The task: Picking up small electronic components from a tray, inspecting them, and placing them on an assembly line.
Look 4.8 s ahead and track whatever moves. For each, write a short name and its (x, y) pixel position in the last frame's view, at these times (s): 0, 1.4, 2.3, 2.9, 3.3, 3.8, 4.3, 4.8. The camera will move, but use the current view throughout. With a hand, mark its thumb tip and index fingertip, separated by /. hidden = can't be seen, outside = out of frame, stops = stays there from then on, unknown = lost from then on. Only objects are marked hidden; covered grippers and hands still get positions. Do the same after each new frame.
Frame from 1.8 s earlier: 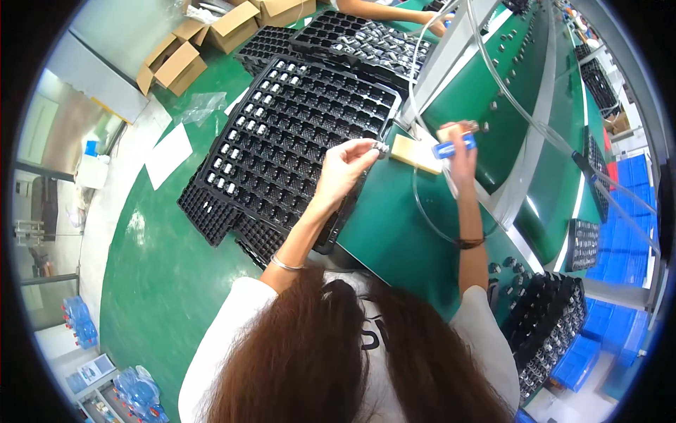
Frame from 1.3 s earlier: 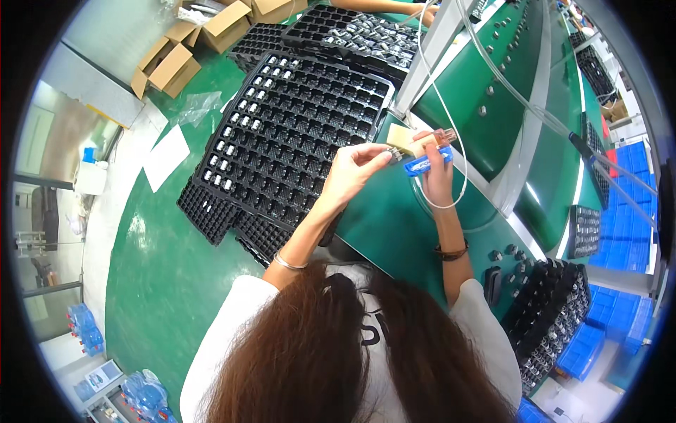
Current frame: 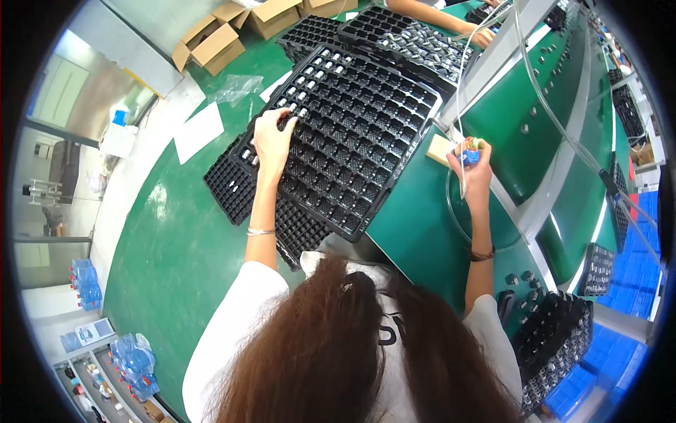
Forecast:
blue and orange corded test fixture: (470, 152) (521, 143) (468, 157) (457, 153) (461, 157) (520, 139) (483, 161) (457, 166)
small grey electronic component: (288, 113) (463, 150) hidden hidden hidden hidden (534, 132) (534, 132)
small grey electronic component: hidden hidden hidden (293, 95) (389, 144) (411, 163) (446, 156) (437, 161)
left hand: (297, 119)/(289, 111) (440, 150)/(444, 146) (335, 114)/(328, 104) (287, 91)/(288, 92) (380, 138)/(394, 138) (407, 157)/(416, 155) (446, 160)/(450, 155) (434, 161)/(432, 147)
right hand: (455, 155)/(473, 146) (515, 132)/(523, 133) (456, 152)/(466, 150) (475, 188)/(489, 176) (443, 157)/(468, 145) (508, 132)/(519, 133) (495, 148)/(484, 143) (465, 156)/(459, 153)

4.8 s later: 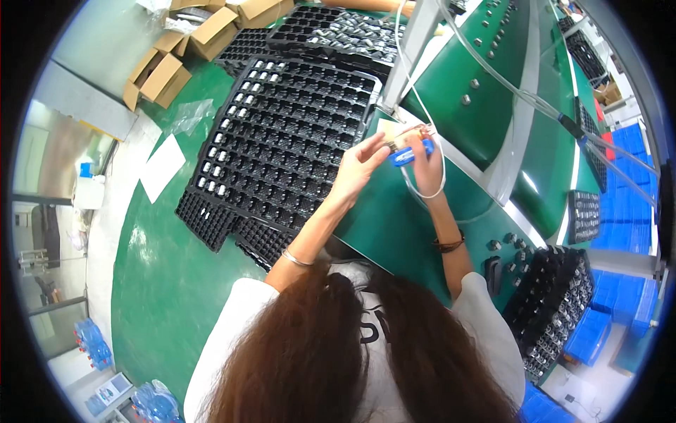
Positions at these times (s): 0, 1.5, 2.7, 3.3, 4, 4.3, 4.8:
blue and orange corded test fixture: (411, 148) (410, 128) (416, 149) (418, 132) (415, 129) (457, 107) (450, 122)
small grey electronic component: (391, 147) hidden (478, 92) stops
small grey electronic component: hidden (338, 150) (398, 149) hidden hidden hidden hidden
small grey electronic component: hidden hidden hidden (266, 76) (313, 110) (355, 164) (384, 147)
left hand: (385, 148)/(381, 134) (327, 144)/(338, 143) (395, 152)/(394, 141) (276, 79)/(268, 76) (307, 103)/(320, 108) (347, 158)/(357, 153) (377, 148)/(383, 142)
right hand: (416, 136)/(410, 134) (398, 132)/(412, 121) (413, 141)/(406, 134) (404, 138)/(428, 122) (417, 143)/(434, 132) (445, 104)/(455, 104) (453, 109)/(445, 111)

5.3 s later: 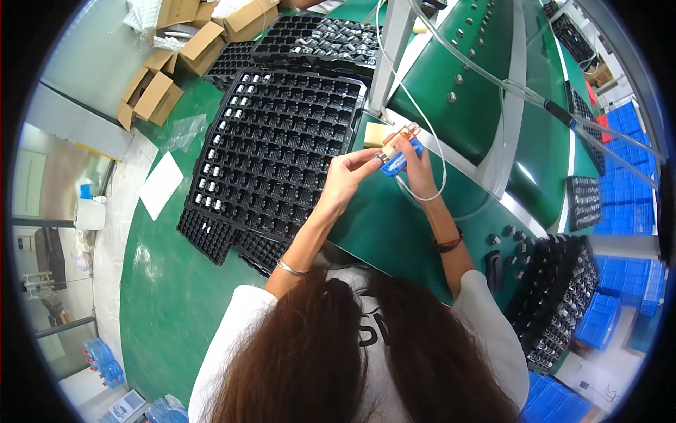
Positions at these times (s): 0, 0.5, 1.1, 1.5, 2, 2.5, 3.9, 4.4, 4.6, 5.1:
blue and orange corded test fixture: (401, 153) (414, 131) (404, 131) (404, 131) (462, 98) (430, 136) (402, 130) (402, 130) (409, 124) (464, 96)
small grey electronic component: (382, 158) hidden hidden hidden hidden (464, 79) stops
small grey electronic component: hidden hidden (265, 69) (307, 113) (366, 160) (386, 144) hidden hidden hidden hidden
small grey electronic component: hidden hidden hidden hidden hidden hidden (235, 108) (251, 102) (295, 127) (382, 145)
left hand: (378, 161)/(379, 150) (288, 97)/(282, 91) (265, 70)/(261, 71) (285, 105)/(301, 109) (336, 167)/(346, 160) (376, 148)/(383, 144) (241, 114)/(236, 114) (243, 101)/(247, 101) (286, 122)/(298, 125) (376, 145)/(379, 137)
right hand: (401, 139)/(389, 140) (402, 127)/(409, 127) (440, 157)/(452, 145) (411, 143)/(420, 131) (450, 95)/(459, 95) (431, 122)/(421, 122) (412, 149)/(431, 130) (404, 144)/(418, 130) (399, 124)/(414, 117) (452, 91)/(464, 90)

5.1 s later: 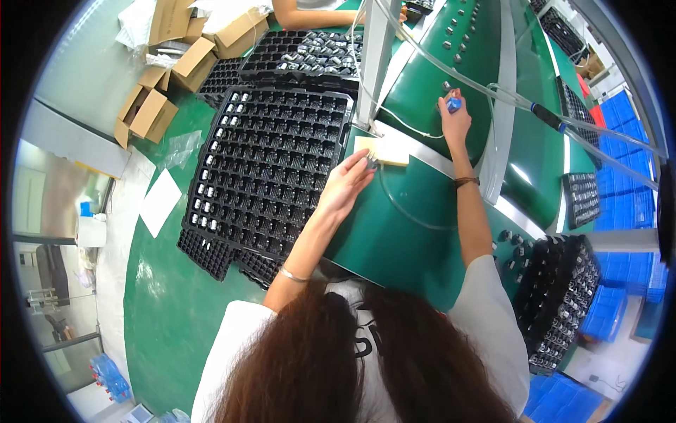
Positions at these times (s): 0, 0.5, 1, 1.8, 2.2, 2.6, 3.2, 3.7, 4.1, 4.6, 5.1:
blue and orange corded test fixture: (453, 103) (401, 162) (403, 142) (390, 144) (416, 127) (455, 105) (392, 162) (398, 144) (391, 146) stops
small grey electronic component: (371, 161) (383, 164) hidden hidden hidden hidden (443, 103) stops
small grey electronic component: hidden hidden hidden (240, 109) (323, 164) (356, 159) (372, 164) hidden hidden hidden hidden
small grey electronic component: hidden hidden hidden hidden hidden hidden hidden hidden (238, 99) (261, 117) (317, 183)
left hand: (364, 161)/(368, 152) (378, 167)/(380, 158) (290, 123)/(284, 113) (232, 109)/(235, 110) (312, 155)/(321, 153) (347, 153)/(357, 154) (369, 163)/(371, 155) (263, 113)/(255, 108) (240, 104)/(239, 106) (251, 114)/(262, 113) (307, 179)/(319, 177)
right hand: (441, 99)/(453, 97) (404, 148)/(393, 149) (388, 141)/(396, 140) (415, 166)/(427, 152) (401, 125)/(412, 122) (442, 101)/(453, 99) (391, 149)/(379, 149) (382, 143)/(393, 138) (400, 170)/(420, 150) (416, 161)/(416, 143) (389, 175)/(401, 140)

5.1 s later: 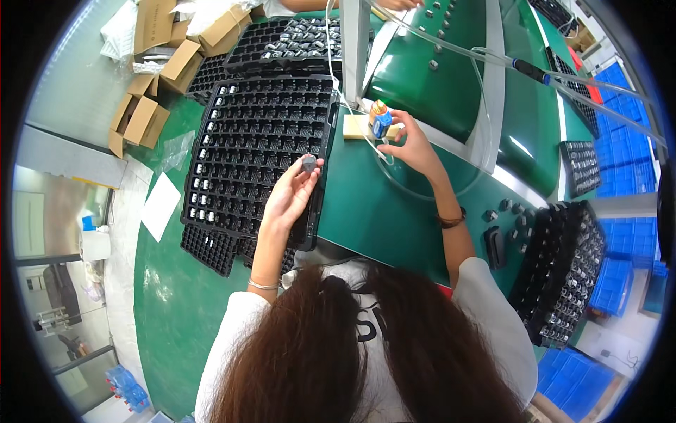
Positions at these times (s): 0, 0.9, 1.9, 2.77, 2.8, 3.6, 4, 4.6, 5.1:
blue and orange corded test fixture: (380, 121) (436, 75) (375, 148) (375, 117) (375, 117) (379, 119) (379, 121) (379, 158) (375, 156)
small grey electronic component: (308, 163) (342, 164) (357, 151) hidden hidden hidden hidden hidden hidden
small grey electronic component: hidden hidden hidden (228, 86) (228, 84) (287, 163) (309, 171) (334, 168) (357, 161)
left hand: (298, 160)/(310, 158) (331, 166)/(341, 159) (351, 155)/(354, 144) (235, 84)/(230, 88) (234, 82)/(228, 86) (277, 153)/(290, 155) (295, 161)/(312, 162) (331, 166)/(336, 155) (356, 167)/(358, 159)
right hand: (380, 149)/(389, 114) (422, 74)/(435, 72) (367, 144)/(360, 136) (396, 157)/(415, 135) (398, 158)/(416, 136) (370, 129)/(380, 122) (366, 125)/(378, 116) (368, 166)/(375, 157) (367, 154)/(361, 148)

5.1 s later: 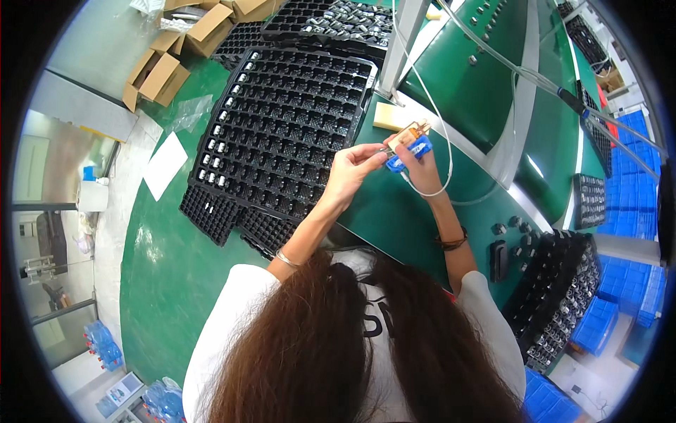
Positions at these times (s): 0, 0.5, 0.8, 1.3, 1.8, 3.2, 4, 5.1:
blue and orange corded test fixture: (409, 149) (404, 152) (421, 120) (416, 117) (416, 117) (416, 117) (411, 114) (479, 82)
small grey electronic component: hidden hidden (390, 158) (390, 158) (400, 180) hidden hidden hidden
small grey electronic component: hidden hidden hidden hidden hidden hidden (239, 81) (367, 137)
left hand: (384, 156)/(386, 149) (382, 156)/(382, 146) (367, 139)/(358, 120) (325, 143)/(328, 137) (347, 158)/(345, 141) (291, 155)/(296, 147) (244, 87)/(239, 88) (358, 132)/(365, 128)
right hand: (398, 146)/(392, 139) (389, 152)/(387, 141) (401, 125)/(409, 120) (417, 160)/(429, 153) (389, 183)/(397, 171) (582, 370)/(586, 367) (403, 133)/(419, 107) (473, 77)/(480, 78)

